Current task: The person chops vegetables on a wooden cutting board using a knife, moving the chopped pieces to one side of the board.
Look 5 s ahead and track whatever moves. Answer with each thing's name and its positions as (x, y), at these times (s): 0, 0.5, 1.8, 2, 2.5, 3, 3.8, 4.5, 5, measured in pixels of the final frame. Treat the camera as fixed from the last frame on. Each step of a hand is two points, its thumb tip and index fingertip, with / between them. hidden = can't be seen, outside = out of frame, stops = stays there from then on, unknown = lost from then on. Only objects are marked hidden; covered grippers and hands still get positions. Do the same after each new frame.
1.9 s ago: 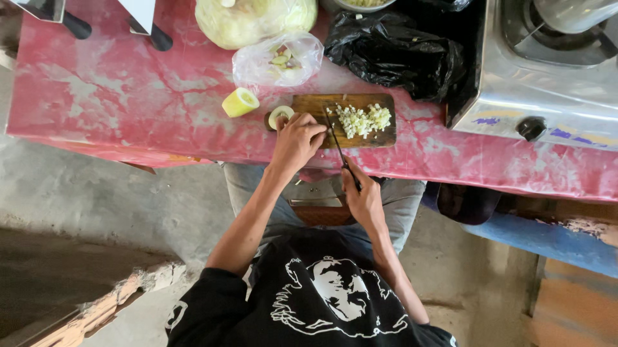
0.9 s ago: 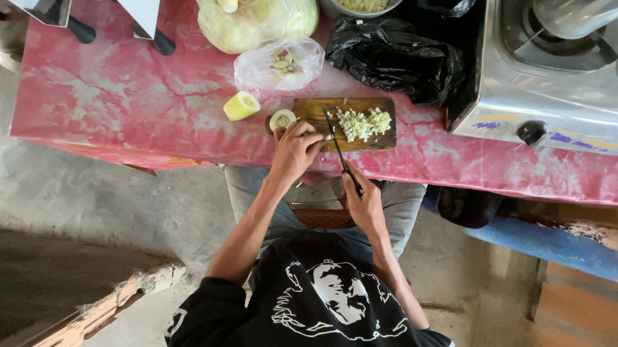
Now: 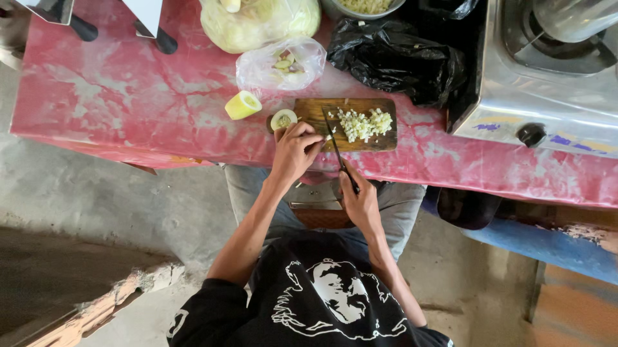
left hand: (321, 144)/(321, 139) (321, 143)/(321, 138) (320, 141)/(319, 137) (320, 142)/(320, 136) (319, 144)/(320, 138) (320, 144)/(319, 138) (321, 142)/(322, 138) (321, 143)/(321, 137) (313, 135)/(312, 131)

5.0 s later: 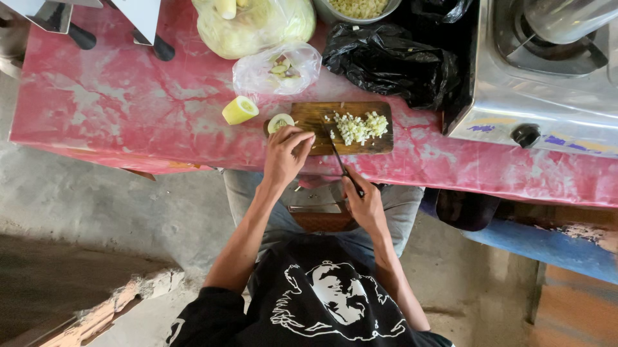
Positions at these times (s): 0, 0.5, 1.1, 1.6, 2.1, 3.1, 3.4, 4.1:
black-handled kitchen knife: (341, 162) (336, 162) (324, 168) (340, 159) (328, 157) (339, 166) (337, 165) (334, 159)
round cucumber slice: (280, 123) (283, 125) (271, 118) (263, 118) (264, 124) (315, 133) stops
left hand: (312, 139)/(311, 135) (296, 138)/(289, 116) (283, 127)/(267, 110) (274, 125)/(255, 109) (276, 133)/(258, 117) (317, 147)/(315, 133) stops
right hand: (344, 180)/(345, 166) (344, 180)/(341, 168) (337, 187)/(330, 178) (344, 175)/(342, 162) (334, 172)/(331, 162) (343, 189)/(344, 173) (338, 179)/(340, 165) (336, 175)/(339, 160)

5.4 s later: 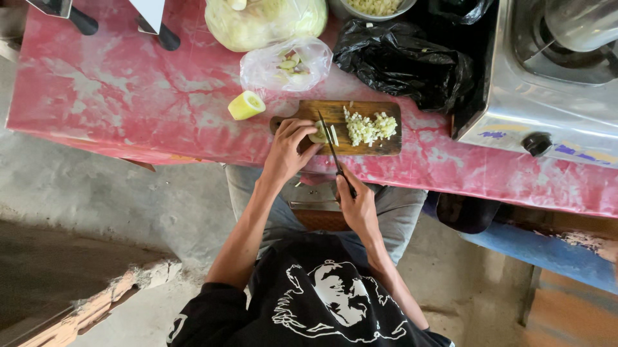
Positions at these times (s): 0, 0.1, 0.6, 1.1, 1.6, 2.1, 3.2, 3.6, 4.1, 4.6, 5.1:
left hand: (318, 146)/(314, 130) (319, 145)/(314, 131) (317, 145)/(312, 131) (314, 144)/(310, 132) (315, 146)/(310, 136) (314, 146)/(310, 137) (311, 147)/(310, 140) (311, 145)/(309, 139) (310, 146)/(308, 139) (309, 144)/(308, 138) (320, 146)/(325, 138)
right hand: (339, 178)/(341, 163) (339, 180)/(340, 163) (339, 174)/(339, 159) (333, 171)/(334, 154) (339, 182)/(338, 167) (332, 167)/(334, 151) (336, 182)/(335, 166) (331, 178)/(334, 163) (333, 182)/(332, 168) (328, 177)/(332, 161) (336, 181)/(342, 160)

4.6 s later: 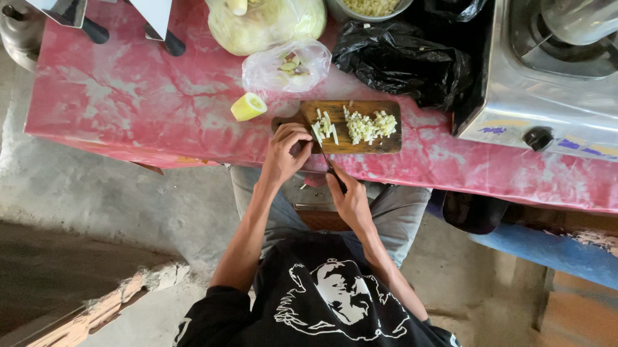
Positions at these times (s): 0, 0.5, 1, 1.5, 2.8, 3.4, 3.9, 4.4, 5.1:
black-handled kitchen knife: (325, 157) (332, 154) (332, 154) (333, 156) (357, 155) (355, 159) (355, 160) (356, 155) (352, 155)
round cucumber slice: (321, 129) (325, 127) (326, 125) (326, 125) (336, 132) (338, 128) stops
left hand: (309, 144)/(308, 138) (320, 145)/(324, 137) (320, 138)/(319, 134) (326, 145)/(321, 143) (336, 140)/(338, 130) (335, 132)/(334, 128) stops
right hand: (328, 176)/(332, 160) (335, 179)/(342, 158) (333, 177)/(341, 158) (335, 178)/(342, 160) (362, 181)/(361, 168) (358, 186)/(359, 170) (356, 183)/(359, 167) (356, 179)/(360, 163) (354, 179)/(356, 160)

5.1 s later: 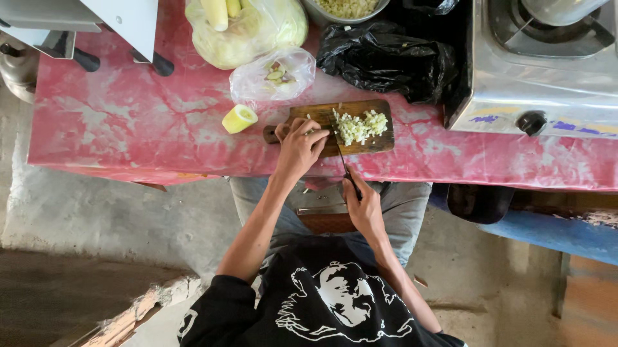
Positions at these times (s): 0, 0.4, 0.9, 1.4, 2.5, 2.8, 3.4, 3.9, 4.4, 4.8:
round cucumber slice: (327, 132) (327, 136) (327, 134) (326, 134) (330, 133) (327, 133) (325, 133) (321, 134) (324, 135) (313, 139)

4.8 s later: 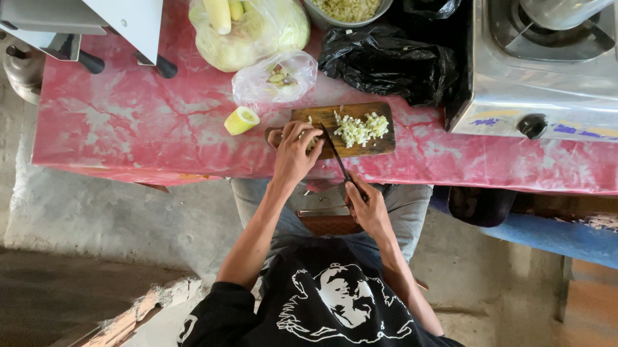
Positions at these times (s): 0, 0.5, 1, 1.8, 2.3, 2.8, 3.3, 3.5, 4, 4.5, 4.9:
round cucumber slice: (314, 140) (309, 132) (327, 130) (330, 131) (329, 131) (328, 132) (326, 132) (326, 132) stops
left hand: (321, 141)/(319, 133) (317, 128)/(311, 126) (325, 137)/(328, 125) (326, 137)/(325, 134) (325, 137)/(327, 132) (325, 137)/(326, 134) (323, 138)/(325, 134) stops

